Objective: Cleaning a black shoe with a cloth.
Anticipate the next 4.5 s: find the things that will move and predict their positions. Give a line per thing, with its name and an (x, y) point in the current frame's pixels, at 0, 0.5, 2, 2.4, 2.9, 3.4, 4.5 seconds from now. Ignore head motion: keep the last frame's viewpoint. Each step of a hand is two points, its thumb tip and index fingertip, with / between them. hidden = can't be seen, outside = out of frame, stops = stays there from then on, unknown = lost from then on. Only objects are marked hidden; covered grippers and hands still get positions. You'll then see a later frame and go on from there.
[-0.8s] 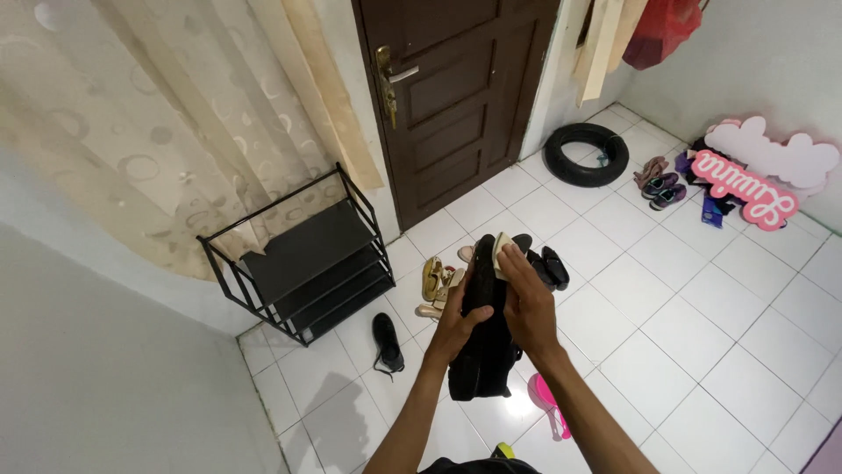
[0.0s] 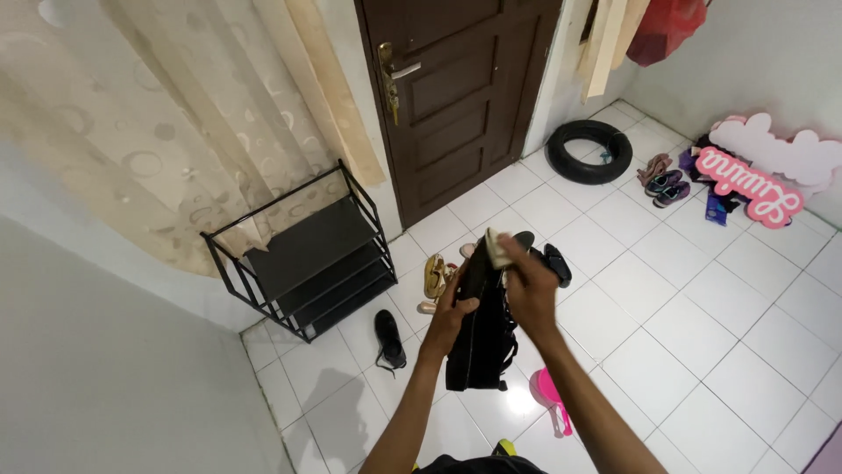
black lace-up shoe: (480, 323) (474, 322) (446, 282) (439, 274) (429, 271) (430, 271) (421, 382)
beige cloth: (496, 249) (501, 239) (521, 309) (512, 303) (515, 283) (507, 324) (461, 390)
left hand: (477, 296)/(466, 260) (448, 288)/(465, 276) (409, 272)/(430, 257) (435, 268)/(430, 271) (416, 257)/(392, 277) (397, 263)/(411, 257) (401, 376)/(408, 366)
right hand: (510, 267)/(500, 243) (513, 254)/(503, 232) (522, 310)/(522, 284) (510, 311)/(510, 290) (531, 299)/(531, 276) (513, 340)/(513, 312) (466, 376)/(457, 374)

